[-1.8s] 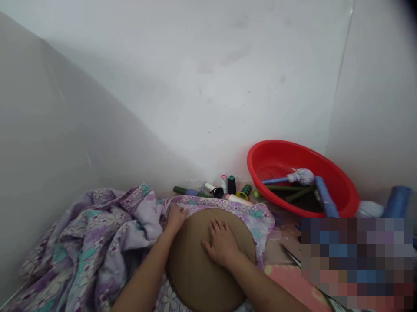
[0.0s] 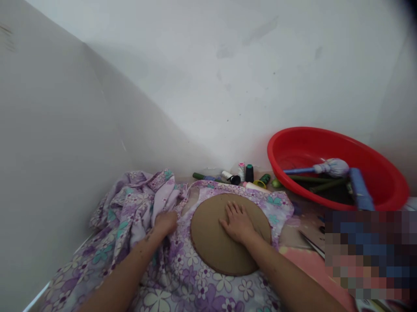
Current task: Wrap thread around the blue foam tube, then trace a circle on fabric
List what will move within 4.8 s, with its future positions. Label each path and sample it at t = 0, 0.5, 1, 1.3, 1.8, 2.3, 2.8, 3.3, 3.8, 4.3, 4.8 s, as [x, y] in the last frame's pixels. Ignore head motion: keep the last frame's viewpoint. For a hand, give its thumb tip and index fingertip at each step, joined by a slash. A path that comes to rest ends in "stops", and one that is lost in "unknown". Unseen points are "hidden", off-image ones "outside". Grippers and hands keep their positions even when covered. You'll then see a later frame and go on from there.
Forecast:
purple floral fabric: [177, 225] [186, 210] [186, 210] [186, 210] [186, 210] [186, 210] [188, 206] [183, 205] [182, 204] [191, 195] [191, 194]
right hand: [221, 219]/[226, 206] [222, 218]/[226, 204] [225, 217]/[225, 202] [233, 213]/[229, 199] [239, 214]/[235, 201] [254, 228]/[252, 222] [279, 198]/[276, 192] [261, 203]/[257, 201] [259, 223]/[253, 220] [278, 199]/[275, 198] [359, 190]/[358, 179]

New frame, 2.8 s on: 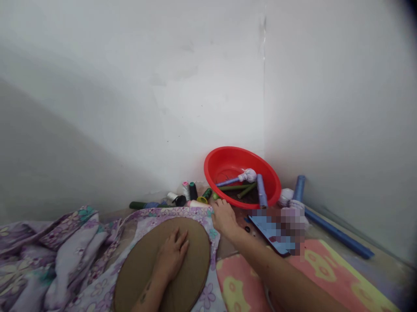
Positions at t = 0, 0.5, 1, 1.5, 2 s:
purple floral fabric: [101, 264] [99, 263] [101, 259] [116, 242] [118, 238]
right hand: [214, 214]/[212, 208] [201, 223]/[199, 222] [200, 247]/[196, 244] [212, 216]/[211, 215] [261, 193]/[260, 184]

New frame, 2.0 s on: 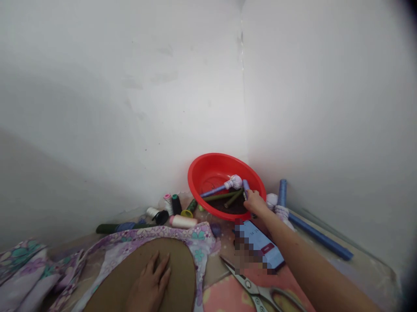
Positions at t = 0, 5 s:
blue foam tube: [248, 195] [232, 199]
right hand: [248, 201]/[246, 192] [199, 264]/[198, 257]

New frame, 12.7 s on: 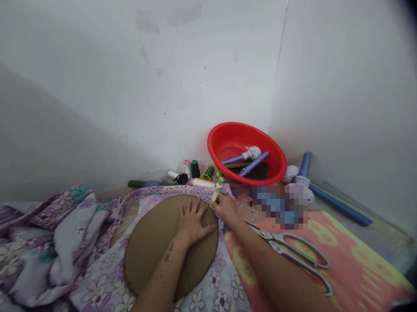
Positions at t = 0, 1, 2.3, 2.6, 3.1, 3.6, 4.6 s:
white and green marker: [217, 191] [220, 192] [220, 193] [221, 190] [214, 184] [211, 184] [210, 185]
right hand: [211, 201]/[214, 199] [217, 207]/[215, 205] [214, 205]/[213, 202] [214, 202]/[214, 199] [206, 195]/[205, 192] stops

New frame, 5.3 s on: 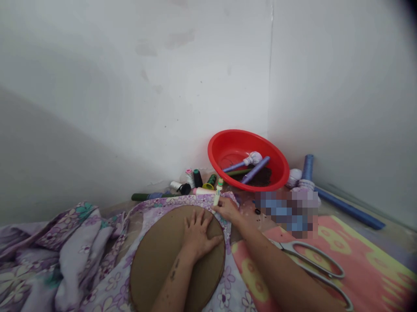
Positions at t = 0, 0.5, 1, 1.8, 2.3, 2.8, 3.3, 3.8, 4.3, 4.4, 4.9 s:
white and green marker: [218, 193] [216, 196] [207, 188] [204, 189] [207, 191] [205, 190] stops
right hand: [214, 208]/[211, 204] [215, 211]/[212, 207] [200, 200]/[200, 194] [201, 202]/[202, 199] [205, 204]/[204, 201] unknown

